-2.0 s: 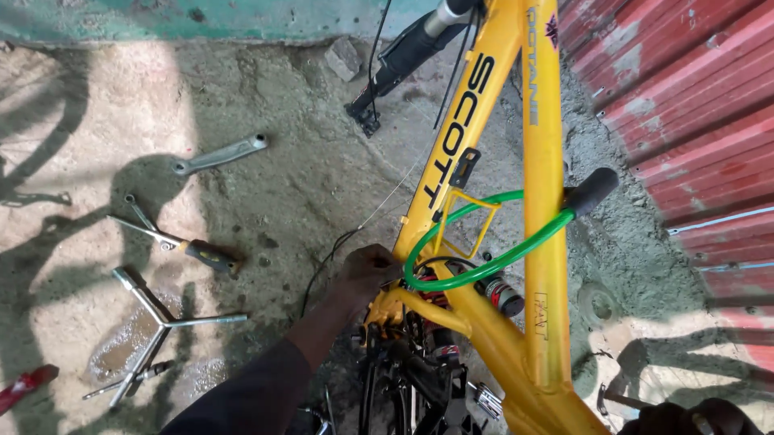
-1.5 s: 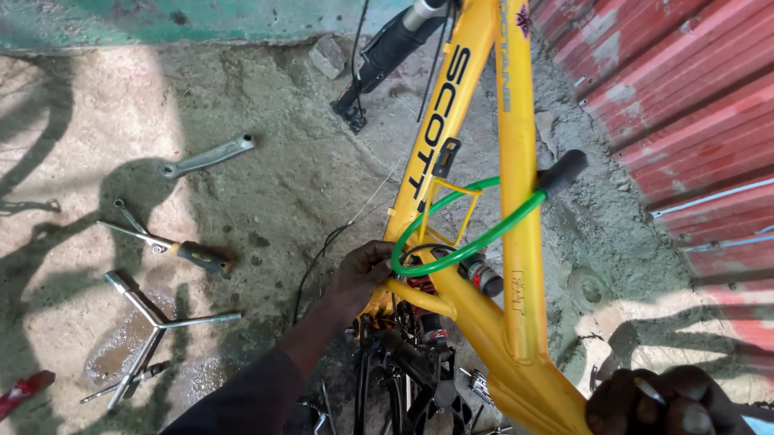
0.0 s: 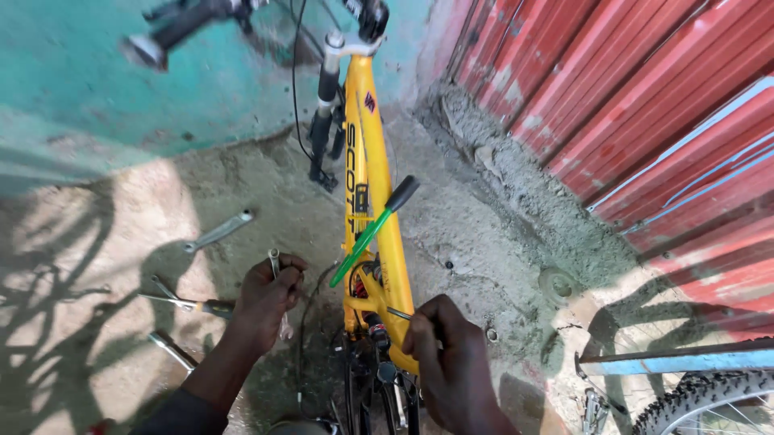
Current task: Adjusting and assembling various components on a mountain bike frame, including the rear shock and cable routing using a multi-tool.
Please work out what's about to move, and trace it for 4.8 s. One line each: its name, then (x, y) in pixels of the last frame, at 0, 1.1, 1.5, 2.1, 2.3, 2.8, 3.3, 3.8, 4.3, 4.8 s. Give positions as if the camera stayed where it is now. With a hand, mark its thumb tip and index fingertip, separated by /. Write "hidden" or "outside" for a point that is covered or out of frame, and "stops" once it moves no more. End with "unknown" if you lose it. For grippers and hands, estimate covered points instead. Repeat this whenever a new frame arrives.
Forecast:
small silver combination wrench: (279, 294) (436, 287) (466, 300) (476, 312) (483, 293) (480, 307) (481, 310) (496, 321) (484, 348) (488, 332)
silver shock mounting bolt: (400, 314) (513, 295) (556, 288) (546, 295) (549, 296) (560, 290) (565, 321) (537, 319) (555, 309) (540, 302)
left hand: (297, 272)/(303, 269) (481, 241)/(482, 235) (518, 261)/(517, 258) (530, 282)/(533, 278) (544, 288)/(539, 278) (501, 262)/(532, 266) (489, 274)/(515, 262) (517, 276)/(540, 289) (545, 299)/(533, 322) (544, 286)/(537, 302)
right hand: (416, 317)/(410, 341) (392, 363)/(397, 373) (577, 299)/(566, 293) (568, 302)/(554, 300) (570, 305)/(555, 300) (569, 314)/(556, 295) (546, 311)/(532, 304) (527, 320)/(518, 310) (542, 312)/(538, 316) (551, 313)/(544, 311)

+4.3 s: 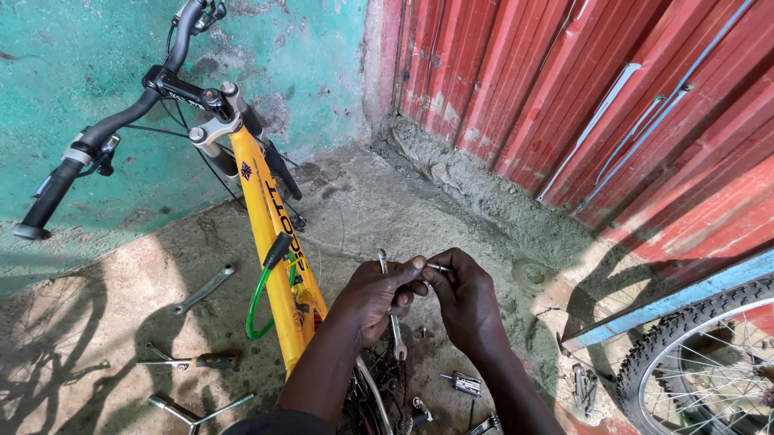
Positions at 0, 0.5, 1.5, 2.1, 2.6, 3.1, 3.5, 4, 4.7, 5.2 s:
small silver combination wrench: (392, 307) (390, 294) (393, 296) (392, 294) (391, 287) (390, 284) (388, 283) (390, 286) (388, 285) (396, 283)
silver shock mounting bolt: (437, 267) (425, 264) (423, 253) (422, 254) (431, 256) (429, 251) (426, 251) (424, 250) (426, 250) (435, 256)
left hand: (426, 261)/(426, 281) (421, 251)/(422, 265) (403, 242)/(399, 257) (404, 245)/(406, 251) (413, 249)/(422, 245) (407, 247)/(417, 240) (403, 242)/(410, 235) (397, 241)/(408, 235) (400, 241)/(408, 237) (416, 249)/(426, 233)
right hand: (428, 271)/(427, 274) (437, 271)/(433, 271) (432, 266)/(421, 244) (435, 263)/(421, 261) (458, 252)/(425, 272) (442, 264)/(445, 249) (441, 264)/(442, 254) (438, 265)/(441, 255) (441, 264)/(442, 254) (463, 252)/(441, 287)

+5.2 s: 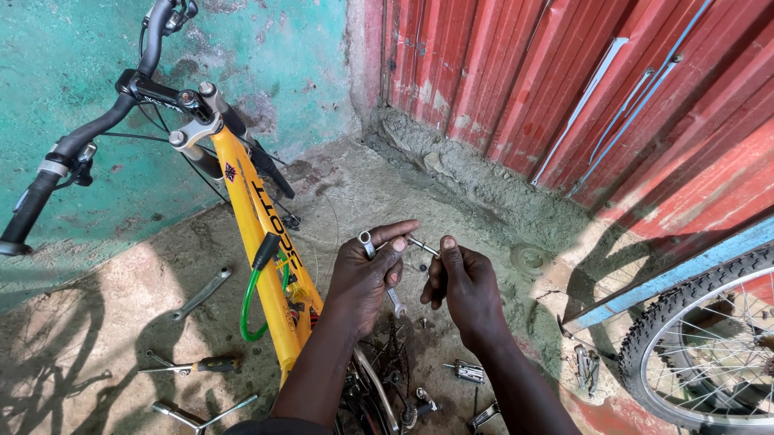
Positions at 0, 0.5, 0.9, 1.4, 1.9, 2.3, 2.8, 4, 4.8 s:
small silver combination wrench: (383, 275) (377, 274) (375, 273) (349, 268) (344, 278) (345, 283) (373, 256) (373, 245) (413, 289)
silver shock mounting bolt: (422, 245) (416, 244) (415, 245) (413, 254) (413, 250) (410, 254) (427, 271) hidden hidden
left hand: (402, 240)/(412, 223) (397, 238)/(401, 223) (397, 241)/(400, 224) (402, 249)/(405, 232) (397, 241)/(401, 248) (396, 244)/(401, 255) (418, 261)/(422, 269) (393, 238)/(399, 262) (413, 247)/(427, 262)
right hand: (450, 239)/(430, 277) (421, 259)/(429, 244) (435, 247)/(418, 253) (435, 249)/(415, 282) (418, 267)/(423, 258) (422, 259)/(421, 262) (428, 276)/(422, 279) (484, 363)/(484, 365) (425, 311)/(419, 325)

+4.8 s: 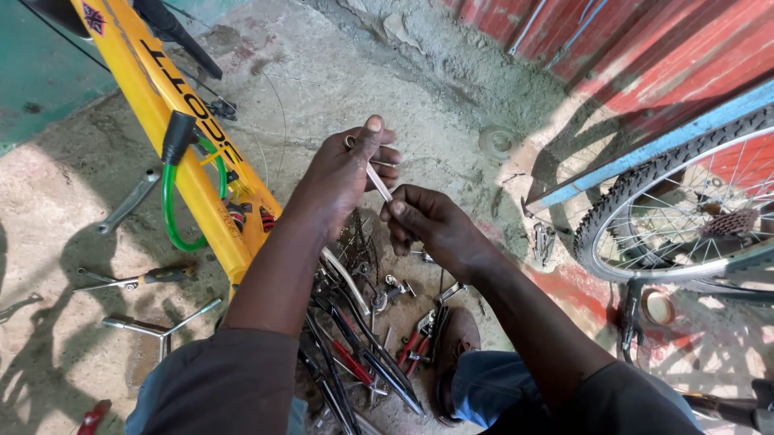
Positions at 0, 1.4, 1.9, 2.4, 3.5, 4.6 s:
small silver combination wrench: (376, 180) (429, 276) stops
red coil rear shock: (266, 220) (266, 220) (278, 228) (285, 233) (326, 179) (323, 195)
yellow Scott mountain bike frame: (187, 169) (187, 169) (187, 169) (187, 169) (330, 84) (310, 88)
right hand: (394, 204)/(387, 221) (345, 234)/(344, 236) unknown

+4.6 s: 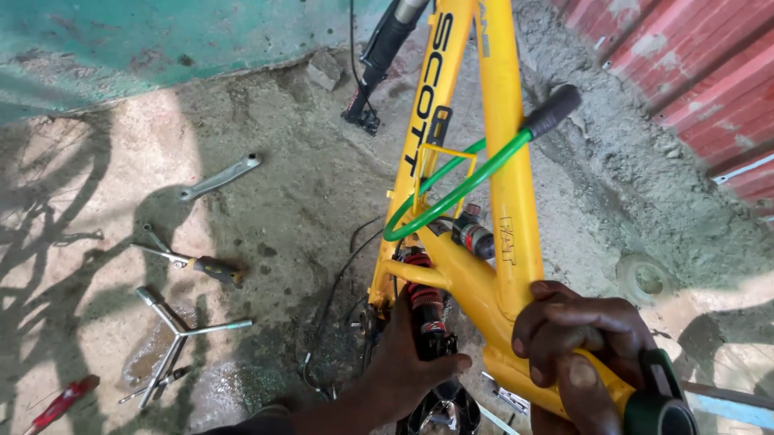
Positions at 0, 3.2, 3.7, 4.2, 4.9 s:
red coil rear shock: (424, 300) (402, 314) (359, 325) (350, 312) (330, 298)
left hand: (464, 359)/(426, 289) (406, 347)/(411, 326) (365, 355)/(369, 328) (349, 339)/(364, 333) (336, 303)/(352, 304)
right hand: (576, 361)/(553, 326) (545, 385)/(534, 352) (560, 397)/(550, 365) (579, 393)/(566, 364) (582, 398)/(570, 365)

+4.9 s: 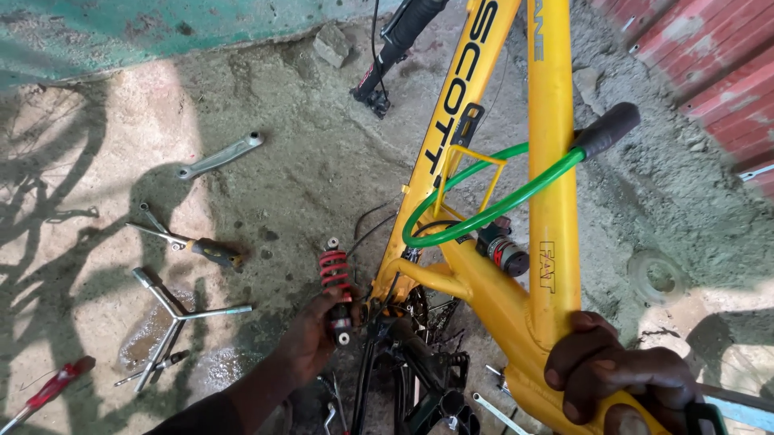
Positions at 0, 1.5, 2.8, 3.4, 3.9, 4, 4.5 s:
red coil rear shock: (335, 286) (339, 283) (357, 281) (356, 297) (379, 305) (377, 303) (370, 293)
yellow Scott mountain bike frame: (553, 187) (553, 190) (555, 187) (554, 192) (557, 190) (558, 190) (569, 191)
left hand: (341, 292)/(358, 293) (330, 287)/(350, 287) (344, 275)/(368, 290) (353, 297)/(372, 308) (372, 323)/(391, 301) (363, 313)/(391, 298) (349, 298)/(386, 306)
right hand: (621, 418)/(609, 380) (623, 416)/(612, 378) (621, 385)/(587, 413) (616, 408)/(612, 377) (616, 377)/(596, 418) (627, 381)/(595, 414) (590, 406)/(600, 411)

